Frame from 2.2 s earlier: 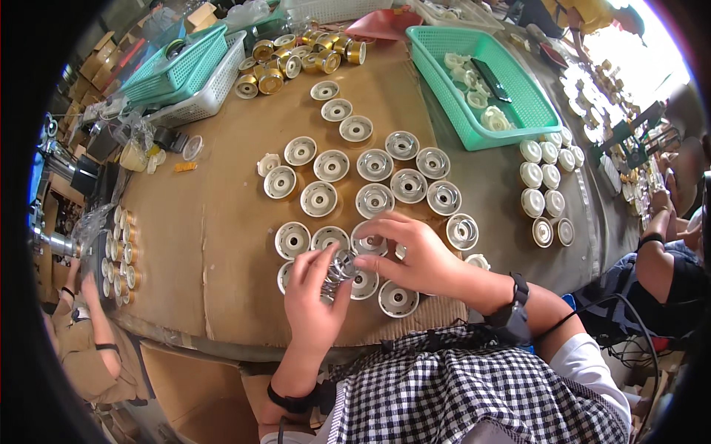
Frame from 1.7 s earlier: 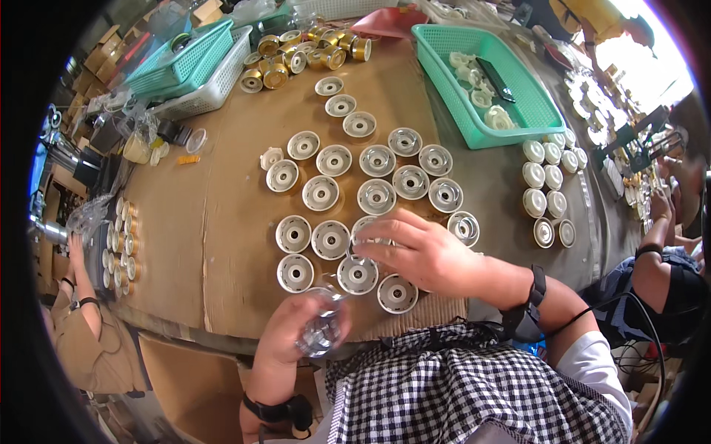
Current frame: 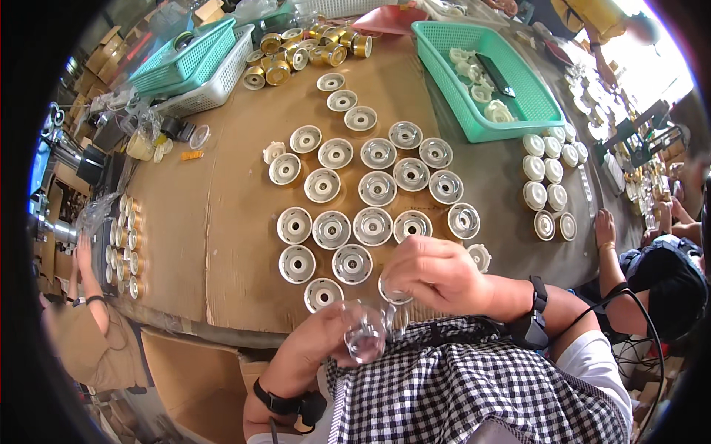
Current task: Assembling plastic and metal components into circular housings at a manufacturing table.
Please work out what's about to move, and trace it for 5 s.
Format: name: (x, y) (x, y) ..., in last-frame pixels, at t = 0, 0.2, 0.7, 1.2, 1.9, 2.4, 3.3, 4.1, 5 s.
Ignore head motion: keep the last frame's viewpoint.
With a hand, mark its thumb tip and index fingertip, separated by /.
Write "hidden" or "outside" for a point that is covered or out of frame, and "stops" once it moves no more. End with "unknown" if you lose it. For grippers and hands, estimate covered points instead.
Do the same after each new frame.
bunch of shiny metal rings: (364, 333) (350, 296) (379, 252) (365, 269) (319, 285) (272, 316) hidden hidden hidden
left hand: (363, 301)/(380, 310) (355, 283)/(360, 286) (402, 271)/(372, 229) (361, 242)/(379, 282) (314, 276)/(332, 273) (268, 313)/(265, 299) (310, 253)/(301, 251) (407, 134)/(410, 108) (459, 84)/(462, 61)
right hand: (391, 294)/(373, 266) (391, 265)/(374, 254) (377, 203)/(376, 240) (373, 240)/(377, 217) (366, 312)/(359, 271) (305, 249)/(290, 222) (363, 307)/(347, 292) (466, 145)/(464, 122) (470, 121)/(462, 108)

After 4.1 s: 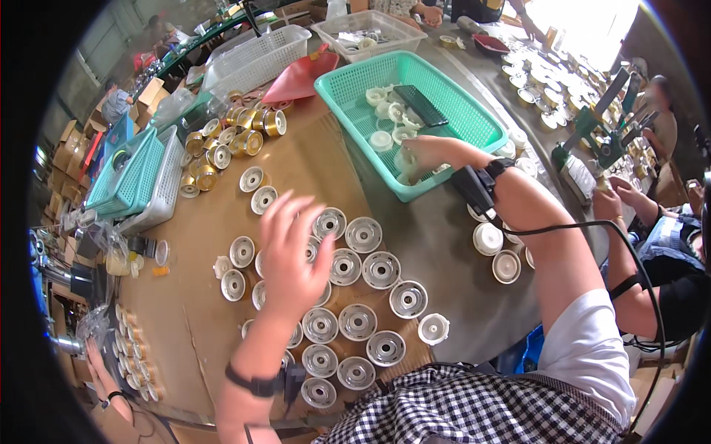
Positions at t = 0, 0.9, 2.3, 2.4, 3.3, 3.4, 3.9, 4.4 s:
round gold and white housing: (363, 234) (363, 234) (383, 230) (394, 227) (423, 220) stops
round gold and white housing: (381, 270) (381, 270) (388, 271) (406, 266) (425, 263) stops
round gold and white housing: (408, 300) (408, 300) (408, 300) (408, 300) (408, 300) (408, 300) (439, 298) (453, 286)
white plastic cap: hidden hidden hidden hidden (466, 141) (464, 202) (437, 295) (454, 284)
white plastic cap: hidden hidden (415, 176) (415, 176) (416, 178) (415, 178) (383, 154) (331, 254)
white plastic cap: (433, 329) (433, 329) (433, 329) (433, 329) (433, 329) (433, 329) (433, 329) (450, 332)
left hand: (326, 236)/(319, 209) (390, 129)/(388, 100) (378, 241)/(375, 214) (392, 237)/(388, 213) (410, 181)/(413, 165) (412, 180)/(417, 170) (378, 144)/(388, 140) (332, 261)/(325, 229)
right hand: (418, 188)/(411, 162) (413, 165)/(402, 151) (386, 317)/(377, 260) (401, 313)/(394, 255) (457, 157)/(471, 128) (461, 221)/(480, 187) (440, 319)/(446, 290) (457, 346)/(442, 322)

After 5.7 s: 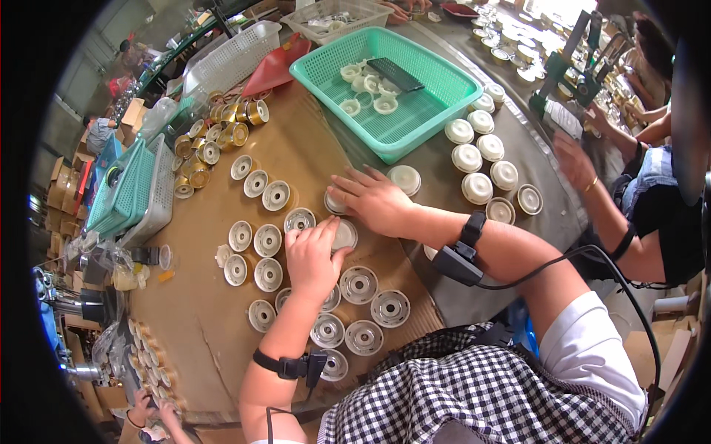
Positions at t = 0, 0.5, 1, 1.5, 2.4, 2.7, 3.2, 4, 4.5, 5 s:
round gold and white housing: (403, 181) (450, 168) (480, 157) (480, 157) hidden hidden hidden hidden hidden hidden
round gold and white housing: (448, 247) (448, 247) (448, 247) (477, 220) hidden hidden (485, 220) stops
round gold and white housing: (337, 200) (416, 187) (446, 167) stops
round gold and white housing: (342, 235) (407, 216) (440, 202) (456, 204) (450, 201) stops
white plastic cap: (448, 245) (448, 245) (448, 245) (477, 219) hidden hidden (485, 219) stops
white plastic cap: (342, 234) (407, 215) (440, 200) (456, 203) (450, 200) stops
white plastic cap: (337, 198) (416, 186) (446, 166) stops
white plastic cap: hidden hidden hidden hidden hidden hidden hidden hidden (361, 194) (387, 196)
left hand: (349, 250)/(338, 221) (410, 230)/(402, 201) (442, 265)/(431, 175) (465, 222)/(444, 189) unknown
right hand: (349, 216)/(334, 191) (423, 210)/(414, 177) (459, 283)/(501, 217) (473, 230)/(519, 176) (340, 112)/(339, 75) (340, 109)/(344, 79) (381, 148)/(357, 119) (352, 113)/(339, 106) (362, 202)/(370, 194) (397, 210)/(393, 182)

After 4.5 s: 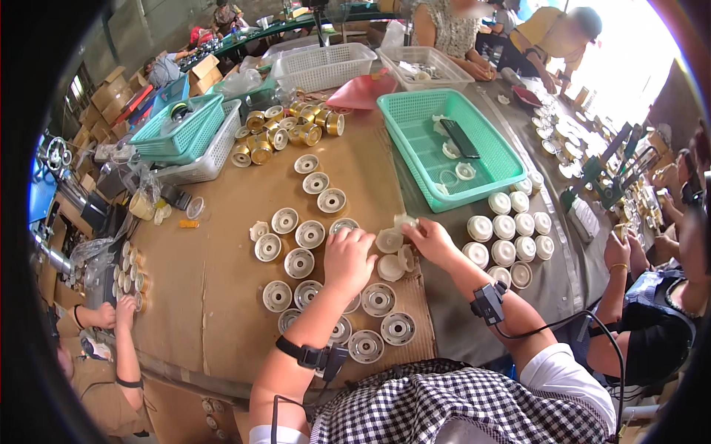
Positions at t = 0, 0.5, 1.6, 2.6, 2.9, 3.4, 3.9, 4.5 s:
round gold and white housing: (344, 228) (344, 228) (342, 232) (385, 227) (385, 227) (385, 227) (385, 227) (379, 225)
round gold and white housing: (378, 300) (378, 300) (378, 300) (378, 300) (378, 300) (393, 293) (465, 265) (467, 267)
round gold and white housing: (398, 329) (398, 329) (398, 329) (398, 329) (398, 329) (424, 323) (494, 285) (509, 284)
white plastic cap: (389, 240) (388, 242) (311, 266) (362, 247) stops
white plastic cap: (405, 224) (427, 234) (342, 231) (385, 226) (385, 226) (385, 226) (385, 226) (379, 224)
white plastic cap: (390, 268) (390, 268) (390, 268) (406, 279) (378, 283) (395, 292) (466, 264) (467, 266)
white plastic cap: (408, 258) (408, 258) hidden (439, 293) (428, 314) (426, 323) (495, 284) (509, 283)
left hand: (374, 258)/(373, 237) (385, 237)/(381, 235) (320, 280)/(306, 254) (406, 289)/(402, 269) (383, 297)/(378, 266) (395, 307)/(396, 284) (464, 283)/(469, 256) (282, 287)/(266, 267)
right hand: (400, 233)/(407, 229) (426, 250)/(431, 225) (346, 244)/(339, 220) (433, 305)/(440, 277) (422, 330)/(428, 296) (418, 336)/(425, 308) (476, 301)/(492, 271) (355, 273)/(358, 238)

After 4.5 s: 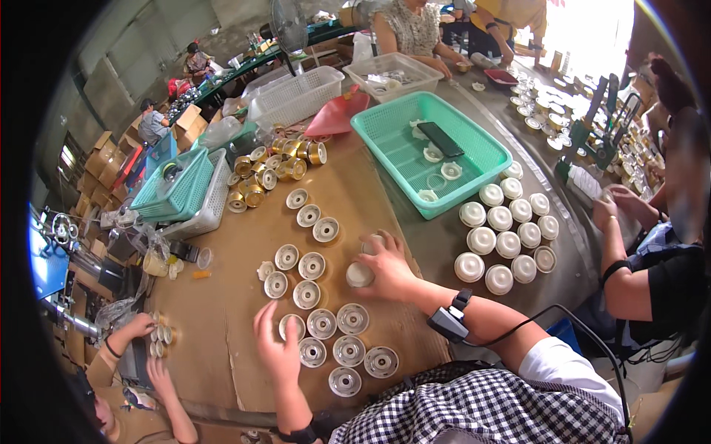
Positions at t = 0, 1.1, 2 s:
black smartphone: (440, 139) (439, 139) (431, 104)
round gold and white housing: (360, 274) (459, 269) (459, 269)
left hand: (292, 320)/(275, 304) (364, 327)/(344, 297) (358, 323)/(345, 302)
right hand: (361, 293)/(357, 260) (453, 161)/(456, 155) (449, 108)/(442, 117)

